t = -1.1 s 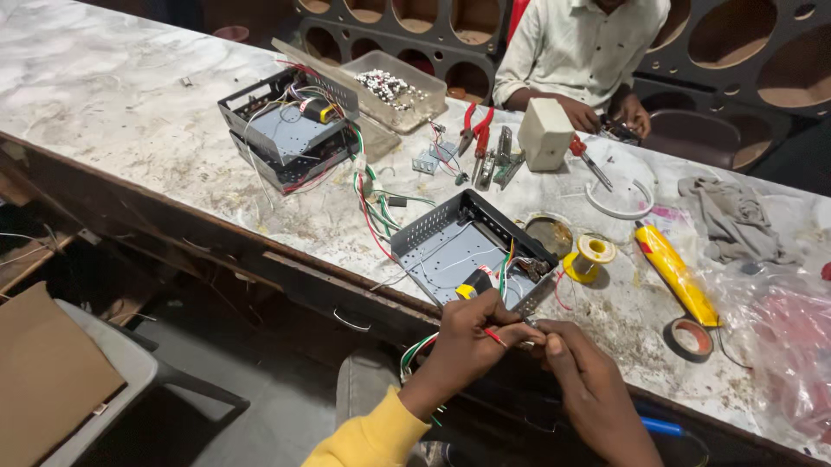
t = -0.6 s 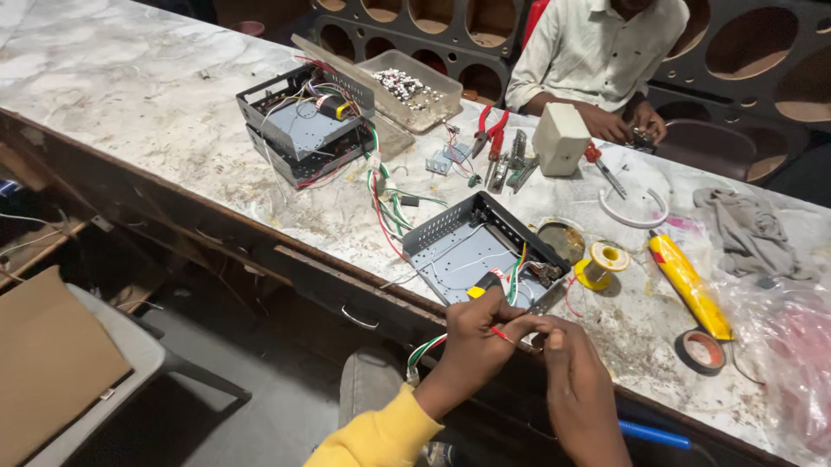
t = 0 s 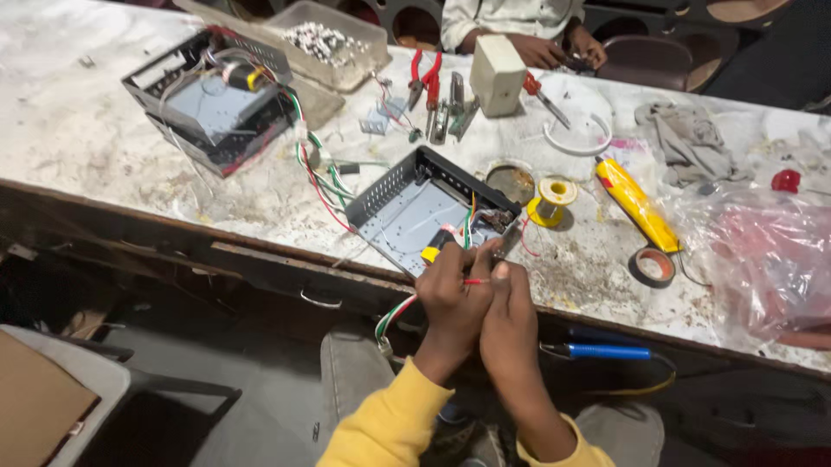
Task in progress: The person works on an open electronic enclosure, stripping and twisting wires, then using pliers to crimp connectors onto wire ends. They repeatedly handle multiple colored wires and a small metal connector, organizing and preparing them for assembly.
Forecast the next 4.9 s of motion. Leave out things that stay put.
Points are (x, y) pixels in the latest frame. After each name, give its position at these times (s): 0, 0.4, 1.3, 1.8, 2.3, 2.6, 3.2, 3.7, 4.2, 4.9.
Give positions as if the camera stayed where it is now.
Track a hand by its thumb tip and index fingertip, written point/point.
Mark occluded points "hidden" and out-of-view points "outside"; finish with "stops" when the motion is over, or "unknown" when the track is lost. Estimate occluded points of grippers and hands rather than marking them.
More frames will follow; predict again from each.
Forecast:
blue-handled wire stripper pliers: (489, 290) (491, 288) (521, 273) (558, 277) (513, 296) (517, 303) (504, 286) (504, 289) (507, 297) (508, 300)
bundle of red, green, white and black wires: (474, 280) (453, 269) (461, 275) (450, 282) (458, 284) (460, 297) (452, 285) (447, 289) (449, 285) (462, 280)
left hand: (493, 246)/(482, 254) (485, 247)/(469, 257) (494, 274)/(469, 287) (479, 268)/(474, 261) (480, 276)/(481, 274) (501, 303)/(473, 288) (490, 269)/(472, 274) (475, 273)/(473, 267) (476, 275)/(475, 266) (488, 277)/(467, 292)
right hand: (502, 269)/(487, 271) (480, 277)/(470, 274) (502, 279)/(507, 258) (528, 273)/(542, 253) (492, 297)/(496, 271) (492, 314)/(495, 285) (488, 295)/(486, 261) (480, 294)/(487, 269) (483, 297)/(489, 272) (487, 308)/(490, 272)

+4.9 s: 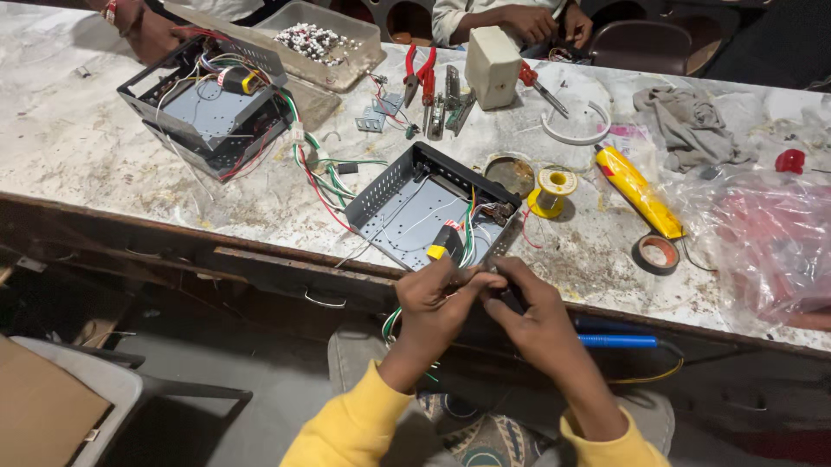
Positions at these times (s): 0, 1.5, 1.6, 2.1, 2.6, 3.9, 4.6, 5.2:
blue-handled wire stripper pliers: (508, 296) (577, 246) stops
bundle of red, green, white and black wires: (461, 278) (481, 283) (485, 284) (484, 282) (489, 288) (475, 290) (477, 290) (481, 295)
left hand: (487, 274)/(466, 290) (472, 273)/(487, 249) (474, 276)/(490, 249) (474, 273)/(485, 254) (484, 279)/(495, 260) (473, 278)/(481, 263) (465, 280)/(482, 267) (470, 287)/(487, 277)
right hand: (487, 304)/(489, 268) (513, 271)/(513, 260) (514, 272)/(513, 259) (509, 271)/(508, 262) (516, 274)/(527, 251) (503, 279)/(509, 271) (508, 280)/(516, 274) (509, 293)/(519, 284)

